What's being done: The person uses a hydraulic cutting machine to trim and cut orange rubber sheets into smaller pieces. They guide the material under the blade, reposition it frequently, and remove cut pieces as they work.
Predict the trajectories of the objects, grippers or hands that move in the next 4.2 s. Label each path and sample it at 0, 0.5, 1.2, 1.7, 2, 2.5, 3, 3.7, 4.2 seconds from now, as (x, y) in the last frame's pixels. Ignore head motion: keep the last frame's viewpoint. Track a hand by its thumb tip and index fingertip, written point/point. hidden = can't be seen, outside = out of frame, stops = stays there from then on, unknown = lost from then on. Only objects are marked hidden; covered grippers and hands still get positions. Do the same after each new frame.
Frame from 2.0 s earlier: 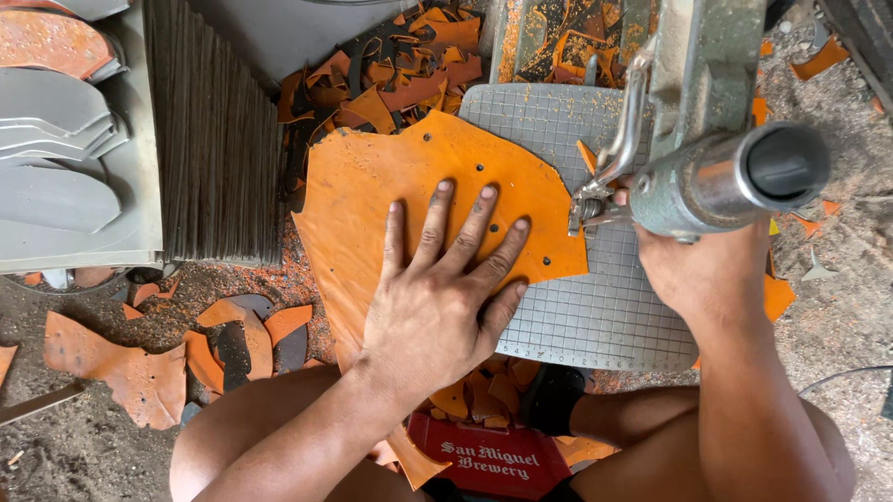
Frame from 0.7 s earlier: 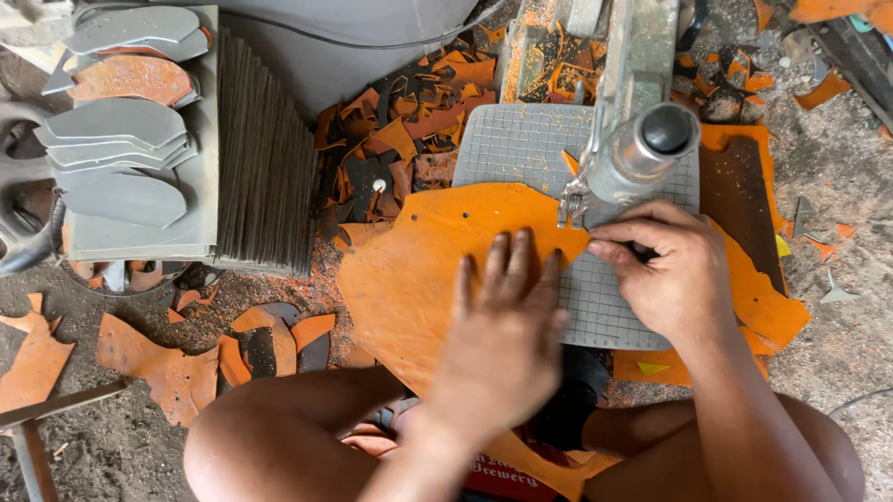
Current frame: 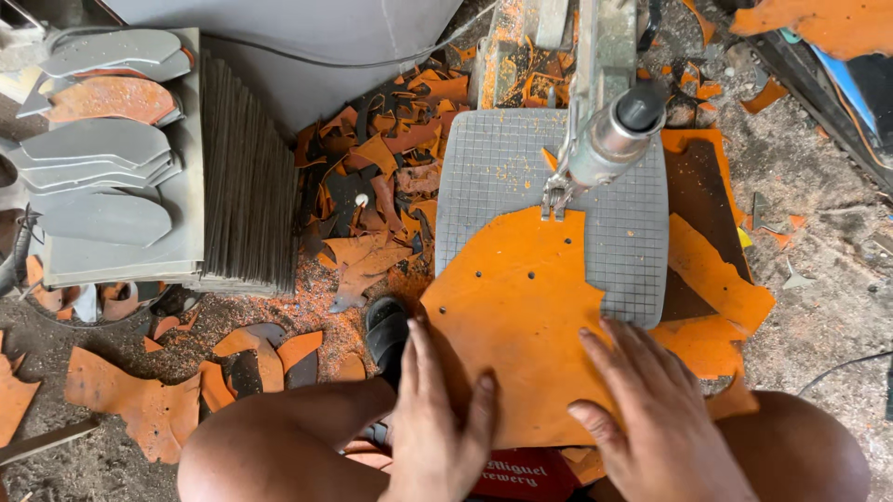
large orange rubber sheet: (523, 328) (554, 327) (575, 313) (584, 299) (589, 286) (604, 266) (607, 246) (623, 234) (614, 220)
left hand: (486, 380)/(407, 319) (545, 395)/(529, 333) (558, 384)/(557, 324) (571, 380)/(568, 315) (588, 367)/(583, 304) (612, 343)/(604, 285) (610, 325)/(605, 269) (523, 300)/(514, 243) (510, 283)/(498, 225)
right hand: (574, 402)/(592, 328) (592, 375)/(607, 335) (612, 350)/(616, 320) (621, 326)/(622, 298) (636, 310)/(635, 282) (653, 280)/(650, 252) (654, 258)/(651, 235) (552, 311)/(611, 231) (555, 318)/(608, 220)

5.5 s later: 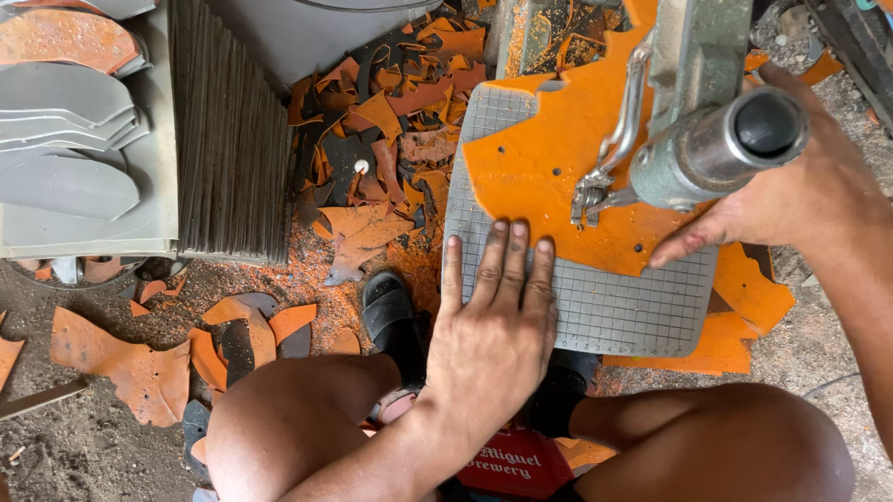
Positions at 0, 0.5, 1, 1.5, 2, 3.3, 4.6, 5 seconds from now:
large orange rubber sheet: (593, 146) (564, 130) (549, 127) (530, 114) (529, 104) (566, 82) (32, 186) (85, 336)
left hand: (545, 301)/(541, 243) (531, 292)/(532, 220) (550, 288)/(542, 215) (550, 276)/(540, 202) (552, 264)/(539, 190) (550, 228)/(560, 162) outside (7, 343)/outside
right hand: (671, 260)/(675, 136) (720, 143)/(715, 123) (639, 245)/(644, 233) (617, 214)/(637, 188) (668, 196)/(670, 192) (710, 16)/(689, 32) (718, 184)/(715, 148) (760, 219)/(755, 207)

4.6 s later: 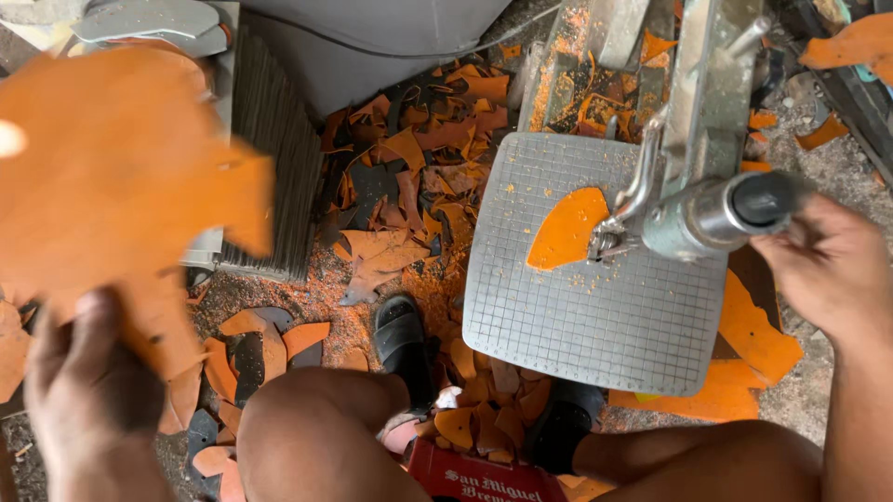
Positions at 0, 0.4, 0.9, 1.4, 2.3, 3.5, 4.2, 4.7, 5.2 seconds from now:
large orange rubber sheet: (112, 181) (135, 320) (171, 352) stops
long orange rubber strip: (754, 328) (754, 328) (754, 328) (739, 303) (830, 390) (427, 380) (397, 293) (397, 284) (403, 279)
small orange rubber cutout: (567, 229) (567, 229) (548, 209) hidden hidden hidden hidden hidden hidden
left hand: (88, 301)/(80, 279) (96, 317)/(48, 309) (587, 226)/(529, 137) (498, 413)/(485, 403) (603, 482)/(591, 451) (322, 437)/(328, 412) (293, 293)/(292, 267) (294, 271)/(293, 242) (293, 269)/(291, 248)
right hand: (746, 228)/(744, 194) (788, 265)/(783, 253) (805, 295)/(796, 282) (746, 362)/(800, 329) (825, 398)/(823, 391) (573, 375)/(575, 354) (566, 334)/(566, 323) (563, 332)/(563, 326) (564, 324)/(571, 312)

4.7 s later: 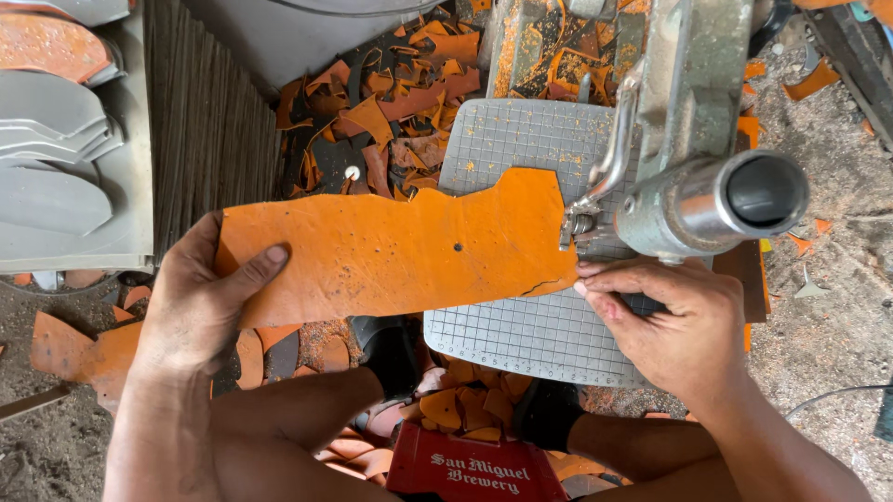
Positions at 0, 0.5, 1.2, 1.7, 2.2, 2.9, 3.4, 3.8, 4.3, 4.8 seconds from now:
long orange rubber strip: (398, 254) (404, 248) (417, 293) (438, 329) (459, 349) (520, 386) (631, 395) (675, 371) (680, 358) (695, 368)
left hand: (276, 250)/(270, 216) (274, 247)/(268, 223) (293, 328)/(283, 301) (332, 399)/(320, 373) (378, 436)/(351, 411) (423, 466)/(424, 423) (488, 372)/(497, 304) (540, 366)/(525, 296) (549, 345)/(531, 289) (546, 337)/(531, 286)
right hand: (589, 290)/(591, 282) (590, 280)/(598, 266) (600, 268)/(610, 259) (608, 254)/(620, 248) (605, 251)/(616, 243) (571, 435)/(599, 457) (673, 385)/(678, 388) (711, 335)/(752, 367) (672, 361)/(715, 319) (606, 393)/(620, 333)

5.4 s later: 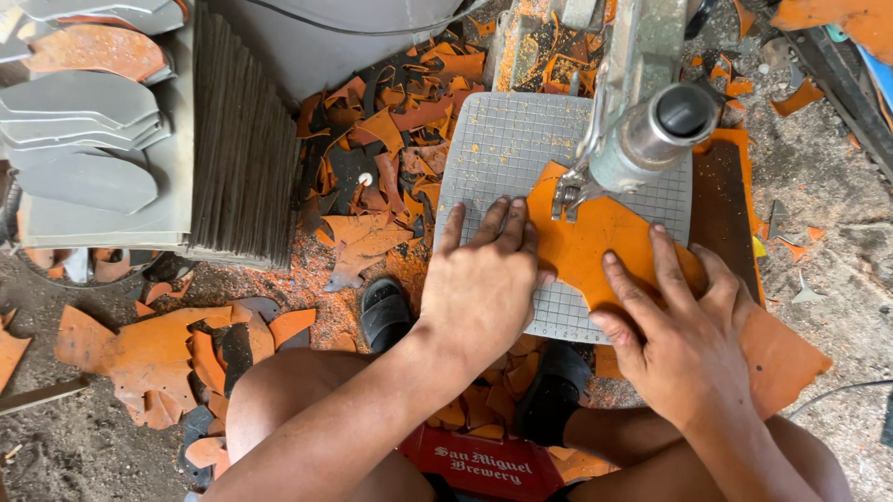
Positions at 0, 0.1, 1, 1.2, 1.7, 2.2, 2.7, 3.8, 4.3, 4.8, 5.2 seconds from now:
long orange rubber strip: (670, 286) (671, 283) (669, 234) (671, 228) (670, 197) (664, 174) (639, 140) (600, 98) (700, 128) (634, 334) (529, 312)
small orange rubber cutout: hidden hidden hidden hidden hidden hidden hidden (513, 182) (530, 248) hidden hidden
left hand: (541, 275)/(526, 227) (541, 273)/(524, 223) (555, 252)/(525, 204) (556, 246)/(524, 200) (544, 244)/(526, 193) (542, 235)/(525, 190) (548, 232)/(521, 187) (548, 212)/(516, 183) (555, 284)/(516, 241) (606, 359)/(590, 301) (575, 399)/(556, 276)
right hand: (599, 320)/(607, 268) (600, 315)/(606, 264) (596, 278)/(612, 223) (597, 275)/(610, 219) (609, 258)/(622, 204) (614, 234)/(634, 175) (618, 208)/(627, 135) (627, 104)/(596, 55) (665, 212)/(685, 135) (635, 365)/(688, 286) (591, 409)/(590, 330)

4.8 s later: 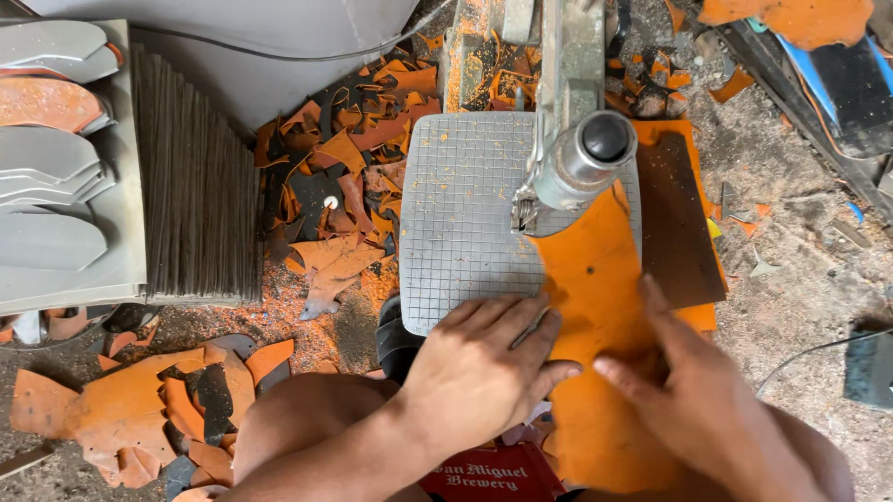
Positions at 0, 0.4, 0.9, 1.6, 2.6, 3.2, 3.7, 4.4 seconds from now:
long orange rubber strip: (603, 342) (496, 331) (646, 325) (642, 306) (586, 352) (533, 299) (510, 301) (511, 291)
left hand: (572, 374)/(552, 316) (550, 414)/(518, 293) (530, 409)/(559, 352) (491, 368)/(497, 308) (502, 384)/(503, 306) (480, 379)/(488, 287) (517, 365)/(481, 285) (507, 355)/(486, 281)
right hand: (609, 370)/(654, 284) (568, 421)/(561, 340) (563, 344)/(591, 249) (561, 329)/(590, 237) (555, 327)/(623, 262) (586, 346)/(600, 267) (611, 339)/(593, 291) (621, 328)/(599, 281)

